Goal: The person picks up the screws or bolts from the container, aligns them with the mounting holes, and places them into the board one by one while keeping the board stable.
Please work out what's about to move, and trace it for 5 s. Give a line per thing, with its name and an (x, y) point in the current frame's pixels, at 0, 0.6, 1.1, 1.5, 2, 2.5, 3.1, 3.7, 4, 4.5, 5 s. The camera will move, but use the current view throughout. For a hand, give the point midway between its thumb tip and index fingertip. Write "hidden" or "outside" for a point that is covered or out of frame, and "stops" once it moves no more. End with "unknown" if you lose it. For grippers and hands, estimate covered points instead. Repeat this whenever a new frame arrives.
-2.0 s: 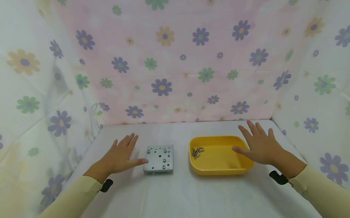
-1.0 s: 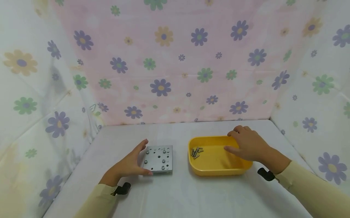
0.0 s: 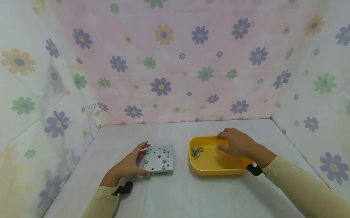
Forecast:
long silver bolt: hidden hidden hidden hidden hidden hidden hidden hidden (201, 153) (200, 150) (197, 142)
right hand: (214, 144) (207, 144) (203, 145) (200, 148) (197, 149) (195, 150) (196, 151) (198, 152) (199, 152) (199, 147) (197, 139)

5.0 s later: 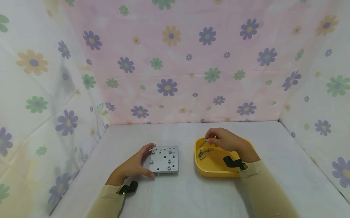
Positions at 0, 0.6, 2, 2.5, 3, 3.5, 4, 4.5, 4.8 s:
long silver bolt: (203, 144) (199, 133) (177, 142) (171, 147) (168, 151) (166, 153) (165, 155) stops
right hand: (203, 140) (199, 130) (175, 139) (169, 144) (165, 148) (162, 150) (161, 152) stops

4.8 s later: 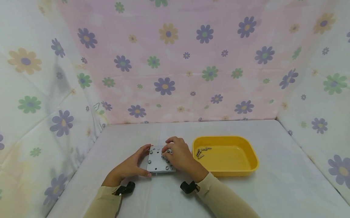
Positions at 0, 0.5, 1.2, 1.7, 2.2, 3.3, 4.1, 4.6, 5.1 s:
right hand: (159, 154) (159, 156) (159, 156) (159, 155) (159, 155) (160, 149) (178, 145) (189, 140) (194, 140)

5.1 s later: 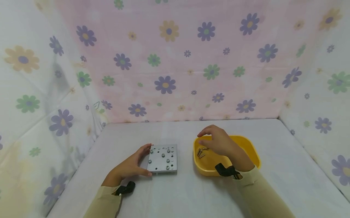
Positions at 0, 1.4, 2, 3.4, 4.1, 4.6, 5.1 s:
right hand: (195, 140) (202, 142) (201, 147) (198, 153) (200, 153) stops

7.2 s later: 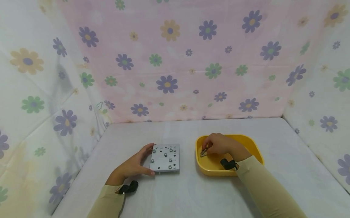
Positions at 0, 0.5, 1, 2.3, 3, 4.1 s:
small silver screw: hidden hidden (206, 150) (205, 142) (199, 138) (192, 142)
right hand: (202, 152) (203, 152) (203, 150) (200, 140) (196, 137) (187, 143)

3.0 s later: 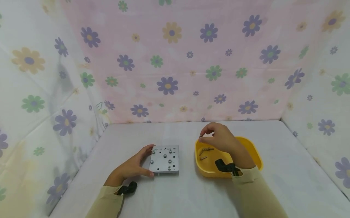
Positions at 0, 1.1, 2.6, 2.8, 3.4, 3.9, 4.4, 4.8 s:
small silver screw: (199, 139) (192, 143) (180, 155) (179, 156) (177, 159) stops
right hand: (196, 138) (187, 144) (177, 155) (176, 156) (173, 159) stops

